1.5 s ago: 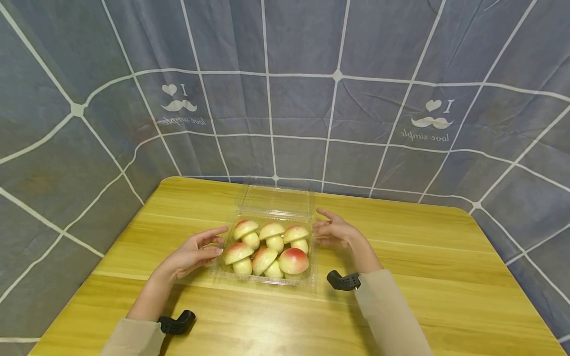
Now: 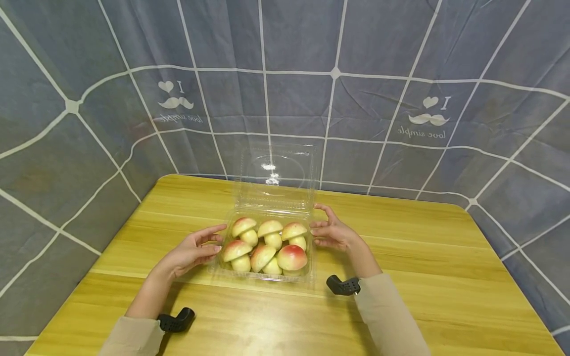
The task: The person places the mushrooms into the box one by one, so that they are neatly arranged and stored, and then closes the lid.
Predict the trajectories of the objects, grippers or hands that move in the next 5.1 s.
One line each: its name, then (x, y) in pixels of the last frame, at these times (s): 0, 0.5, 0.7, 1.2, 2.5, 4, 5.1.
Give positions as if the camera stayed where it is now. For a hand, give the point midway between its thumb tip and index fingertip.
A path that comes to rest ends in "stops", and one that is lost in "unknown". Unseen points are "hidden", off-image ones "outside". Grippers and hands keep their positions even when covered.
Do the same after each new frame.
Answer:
clear plastic clamshell box with hinged lid: (269, 229) (270, 228) (270, 228) (268, 231) (267, 241) stops
right hand: (309, 219) (310, 221) (309, 221) (309, 222) (310, 228) (311, 243) (309, 255)

